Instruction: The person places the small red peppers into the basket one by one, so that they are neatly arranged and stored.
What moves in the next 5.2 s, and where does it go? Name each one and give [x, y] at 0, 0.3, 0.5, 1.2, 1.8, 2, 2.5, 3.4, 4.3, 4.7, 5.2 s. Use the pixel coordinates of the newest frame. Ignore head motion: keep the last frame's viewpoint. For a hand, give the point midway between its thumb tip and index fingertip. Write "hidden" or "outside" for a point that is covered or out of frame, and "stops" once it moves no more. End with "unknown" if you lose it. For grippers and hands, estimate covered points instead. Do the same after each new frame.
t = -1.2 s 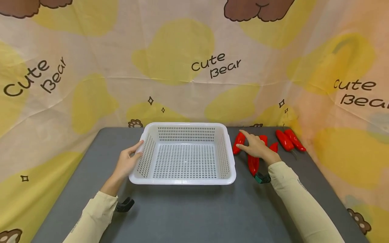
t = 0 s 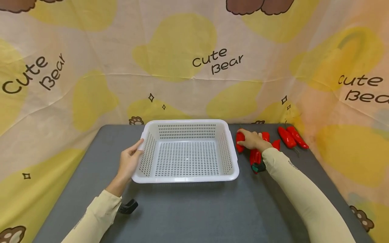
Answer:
small red pepper: [241, 142] [241, 142] [242, 141] [244, 135] [240, 128] [234, 125] [217, 122] [185, 123] [167, 135] [164, 146] [162, 155]
right hand: [236, 137] [237, 137] [237, 136] [240, 130] [236, 123] [230, 121] [213, 118] [181, 118] [163, 131] [162, 141] [159, 150]

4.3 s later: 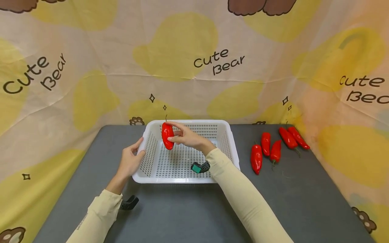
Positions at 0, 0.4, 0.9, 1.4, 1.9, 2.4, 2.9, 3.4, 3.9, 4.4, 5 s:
small red pepper: [168, 136] [165, 146] [162, 156] [161, 160] stops
right hand: [164, 131] [163, 141] [160, 151] [159, 156] [160, 154] [162, 148] [163, 144] [164, 143] [175, 134] [196, 128] [223, 128]

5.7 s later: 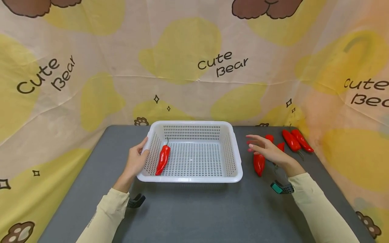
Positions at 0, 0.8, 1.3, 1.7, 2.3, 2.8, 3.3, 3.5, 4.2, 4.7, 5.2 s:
small red pepper: [259, 162] [259, 162] [260, 161] [258, 160] [260, 155] [266, 142] [252, 135] [245, 133] [228, 129] [214, 121] [202, 117]
right hand: [246, 142] [261, 150] [255, 156] [252, 158] [256, 151] [261, 135] [249, 127] [244, 125] [228, 121] [216, 113] [204, 111]

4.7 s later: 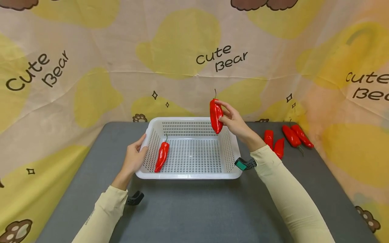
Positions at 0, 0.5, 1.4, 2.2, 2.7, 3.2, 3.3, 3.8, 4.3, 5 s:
small red pepper: [216, 116] [203, 113] [182, 115] [176, 130] [175, 140] [175, 146] [174, 149] [172, 158] [173, 156] [171, 159]
right hand: [215, 109] [203, 107] [183, 110] [174, 125] [171, 135] [170, 141] [170, 143] [169, 152] [171, 155] [170, 158]

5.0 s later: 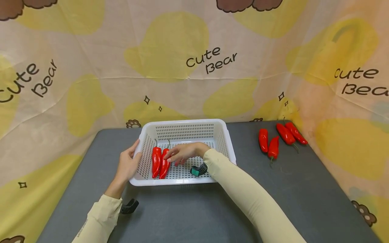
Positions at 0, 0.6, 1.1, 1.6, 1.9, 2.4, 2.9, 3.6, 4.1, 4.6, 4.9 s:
small red pepper: [263, 140] [263, 140] [263, 140] [263, 140] [263, 140] [263, 140] [263, 140] [263, 140] [263, 140] [255, 139] [253, 139]
right hand: [164, 162] [164, 160] [165, 157] [165, 142] [171, 134] [197, 124] [224, 116] [259, 122] [261, 128] [253, 135] [252, 135]

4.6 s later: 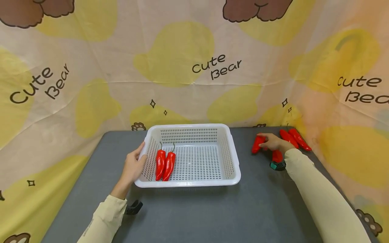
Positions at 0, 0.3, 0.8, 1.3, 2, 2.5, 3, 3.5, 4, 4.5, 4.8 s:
small red pepper: [258, 144] [257, 143] [256, 127] [240, 118] [216, 114] [199, 117] [192, 121] [187, 132] [184, 148] [181, 162] [179, 164]
right hand: [256, 140] [256, 140] [254, 123] [239, 114] [215, 110] [198, 114] [192, 118] [185, 129] [179, 146] [178, 160] [177, 161]

